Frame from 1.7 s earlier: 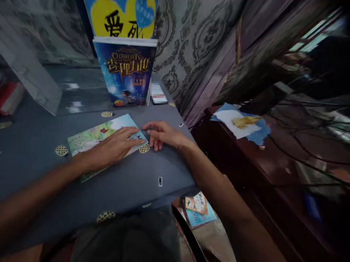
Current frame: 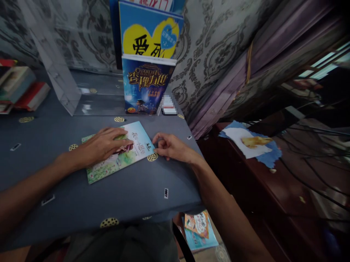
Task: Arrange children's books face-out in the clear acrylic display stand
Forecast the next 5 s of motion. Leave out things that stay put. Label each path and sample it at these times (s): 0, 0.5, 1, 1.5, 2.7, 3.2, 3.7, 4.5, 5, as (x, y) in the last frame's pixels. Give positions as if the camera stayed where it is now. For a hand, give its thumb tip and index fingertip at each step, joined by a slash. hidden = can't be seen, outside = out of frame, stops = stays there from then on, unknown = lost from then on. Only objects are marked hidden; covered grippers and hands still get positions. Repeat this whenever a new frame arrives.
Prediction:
pale blue-green book with girl illustration: (118, 151) (121, 151) (124, 146) (126, 144) (125, 144) (122, 145) (124, 146) (129, 147) (133, 130)
left hand: (121, 145)/(132, 143) (116, 141)/(126, 140) (120, 142)/(126, 139) (133, 150)/(141, 148) (138, 169)/(150, 169) unknown
right hand: (152, 151)/(151, 145) (149, 155)/(147, 157) (155, 136)/(145, 129) (153, 136)/(145, 134) (140, 144)/(137, 134) (141, 144)/(137, 134) (142, 144)/(138, 135) (142, 144)/(141, 131) (150, 129)/(149, 127)

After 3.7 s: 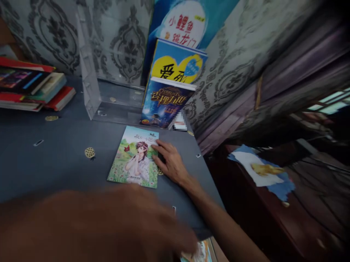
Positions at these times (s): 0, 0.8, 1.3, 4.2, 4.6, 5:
pale blue-green book with girl illustration: (136, 155) (141, 157) (151, 142) (167, 95) (165, 102) (162, 108)
right hand: (153, 156)/(150, 146) (154, 156)/(153, 143) (167, 144)/(164, 141) (186, 100)/(182, 97) (181, 108)/(180, 108) (177, 112)/(176, 113)

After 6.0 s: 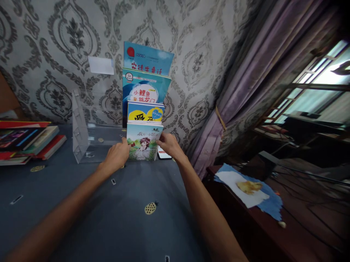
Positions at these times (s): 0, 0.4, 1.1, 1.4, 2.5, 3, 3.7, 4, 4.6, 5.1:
left hand: (130, 145)/(126, 144) (129, 145)/(125, 145) (128, 145)/(125, 143) (128, 145)/(125, 143) (119, 141)/(123, 141) (124, 144)/(126, 143) (127, 141)/(127, 142) (126, 141)/(126, 142) (125, 142)/(125, 141) (100, 137)/(100, 140)
right hand: (157, 141)/(155, 140) (159, 134)/(157, 131) (161, 135)/(157, 133) (160, 138)/(157, 138) unknown

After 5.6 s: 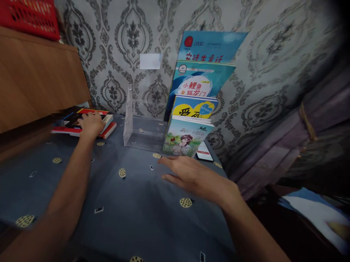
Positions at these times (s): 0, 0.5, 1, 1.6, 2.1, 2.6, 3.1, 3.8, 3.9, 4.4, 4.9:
black book with colorful picture panels: (82, 119) (84, 120) (84, 122) (85, 126) (85, 130) (88, 140) (104, 162) (118, 166) (123, 169) (161, 189) (178, 192)
left hand: (105, 121)/(96, 116) (101, 127)/(92, 123) (100, 128)/(96, 127) (97, 137)/(95, 128) (87, 139)/(91, 130) (84, 150)/(91, 138) (96, 172)/(106, 160) (106, 167)/(104, 159) (109, 169)/(110, 159) (152, 180)/(157, 169) (169, 174)/(177, 165)
right hand: (163, 176)/(160, 169) (151, 194)/(150, 187) (151, 196)/(149, 191) (151, 195)/(148, 191) (151, 194)/(148, 190) (151, 194)/(148, 189) (150, 195)/(147, 189) (151, 192)/(150, 189) (154, 186)/(153, 183) (162, 177)/(160, 178) (169, 174)/(168, 175)

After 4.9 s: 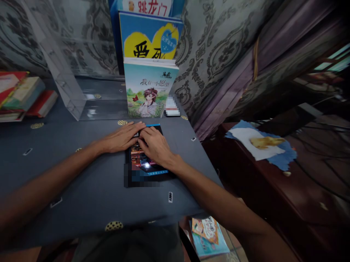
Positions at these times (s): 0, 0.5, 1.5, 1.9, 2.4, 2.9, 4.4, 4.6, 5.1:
left hand: (138, 139)/(146, 127) (121, 124)/(128, 116) (128, 129)/(133, 126) (130, 131)/(132, 134) (156, 148)/(162, 143) (163, 183)/(175, 180) (134, 134)/(139, 135) stops
right hand: (137, 139)/(137, 140) (125, 145)/(122, 139) (155, 135)/(150, 128) (160, 132)/(153, 125) (161, 127)/(154, 121) (158, 128)/(153, 122) (147, 142)/(140, 136) (127, 174)/(117, 165) (126, 187)/(117, 180)

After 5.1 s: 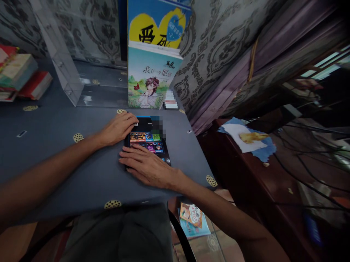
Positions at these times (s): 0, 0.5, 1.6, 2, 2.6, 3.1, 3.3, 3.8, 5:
left hand: (134, 124)/(139, 125) (132, 129)/(136, 123) (130, 128)/(133, 119) (130, 129)/(133, 120) (130, 153)/(136, 122) (130, 167)/(141, 131) (129, 168)/(141, 132) (149, 137)/(153, 126) (144, 171)/(167, 174)
right hand: (126, 170)/(117, 165) (133, 171)/(126, 162) (156, 122)/(151, 116) (156, 121)/(151, 115) (156, 120)/(151, 115) (158, 119)/(152, 115) (160, 116)/(155, 108) (165, 108)/(160, 103) (160, 112)/(156, 109)

